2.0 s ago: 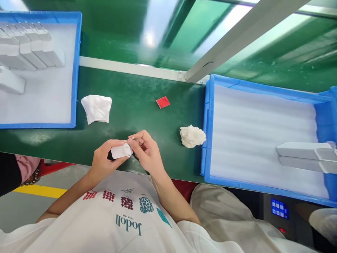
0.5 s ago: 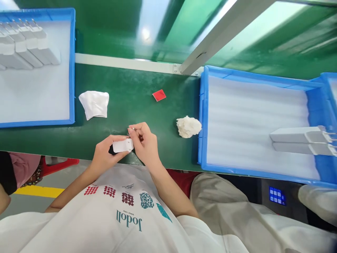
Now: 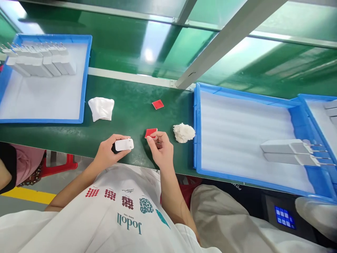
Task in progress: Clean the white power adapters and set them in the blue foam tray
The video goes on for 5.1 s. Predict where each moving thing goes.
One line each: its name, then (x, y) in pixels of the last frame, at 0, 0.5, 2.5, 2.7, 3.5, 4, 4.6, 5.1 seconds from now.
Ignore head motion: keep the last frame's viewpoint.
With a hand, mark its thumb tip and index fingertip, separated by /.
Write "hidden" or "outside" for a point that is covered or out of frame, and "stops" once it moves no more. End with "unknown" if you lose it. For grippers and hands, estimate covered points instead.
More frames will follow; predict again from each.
white power adapter: (124, 145) (118, 145) (21, 91) hidden hidden hidden hidden hidden
white power adapter: (290, 159) (290, 159) (167, 138) (123, 138) (121, 148) (124, 150) (125, 151) (126, 157)
red square scraper card: (151, 133) (146, 138) stops
left hand: (129, 150)/(125, 140) (125, 148)/(119, 139) (105, 139)/(104, 129) (121, 146)/(118, 122) (124, 153)/(119, 144) (130, 154)/(122, 148) (131, 156)/(123, 149) (129, 159)/(124, 151)
right hand: (149, 136)/(150, 138) (147, 140)/(144, 136) (172, 146)/(168, 127) (126, 145)/(112, 130) (139, 151)/(134, 148) (134, 152)/(132, 155) (135, 154)/(133, 158) (145, 154)/(143, 157)

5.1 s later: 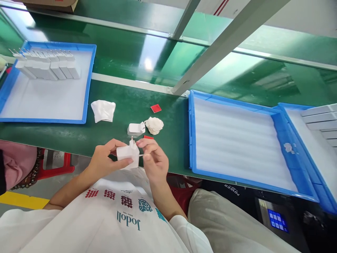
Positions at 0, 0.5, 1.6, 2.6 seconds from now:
white power adapter: (128, 155) (120, 144) (120, 151) (119, 150)
left hand: (131, 157)/(125, 150) (120, 148)/(122, 136) (114, 156)/(118, 130) (113, 144)/(122, 141)
right hand: (146, 152)/(144, 155) (158, 123)/(162, 122) (121, 155)/(122, 154) (155, 140)/(152, 144)

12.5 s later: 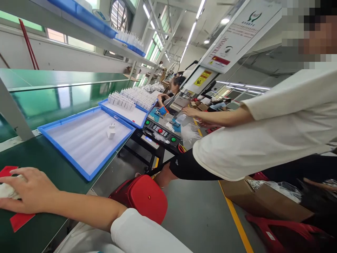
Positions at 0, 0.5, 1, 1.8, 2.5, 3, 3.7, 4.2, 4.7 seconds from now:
red square scraper card: (22, 221) (22, 221) (22, 221) (22, 221) (22, 221) (22, 221) (16, 234) outside (1, 252)
off-white lump of cleaning putty: outside outside outside outside outside (13, 194) (8, 195) stops

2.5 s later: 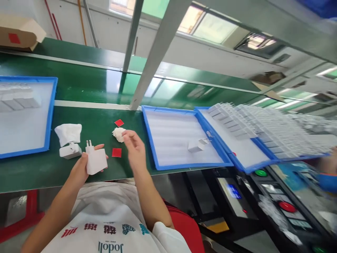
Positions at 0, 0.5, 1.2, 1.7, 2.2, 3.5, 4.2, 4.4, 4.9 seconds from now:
red square scraper card: (116, 153) (116, 153) (116, 157) (109, 159) (109, 159) (117, 155) (112, 153) (108, 158) (111, 159)
left hand: (85, 150)/(102, 146) (88, 158)/(97, 146) (100, 168)/(100, 152) (101, 164)/(99, 156) stops
right hand: (124, 136)/(123, 139) (122, 133)/(125, 129) (112, 157)/(113, 157) (104, 157)/(106, 157) (104, 153)/(106, 157) (118, 149)/(112, 147) (112, 154)/(111, 147) (110, 156)/(107, 153) (106, 161)/(107, 157)

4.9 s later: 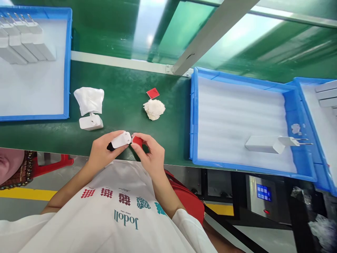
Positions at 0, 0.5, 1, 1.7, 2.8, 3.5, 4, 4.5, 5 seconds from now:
white power adapter: (121, 140) (121, 141) (121, 143) (126, 142) (125, 146) (123, 145) (125, 142) (118, 145) (117, 147)
red square scraper card: (137, 141) hidden hidden hidden hidden (139, 135) (142, 135) (145, 134) (148, 133)
left hand: (125, 144)/(124, 134) (126, 145)/(125, 135) (126, 144)/(126, 136) (126, 145)/(129, 138) (127, 146)/(128, 138) (128, 147)/(128, 138) (128, 147)/(127, 138) (124, 148)/(124, 137) (117, 146)/(122, 141)
right hand: (132, 142)/(132, 136) (134, 133)/(133, 132) (133, 132)/(133, 132) (134, 136)/(135, 135) (134, 135)/(133, 133) (142, 129)/(142, 130) (135, 131)/(133, 131) (149, 127)/(147, 124) (154, 126)/(151, 123)

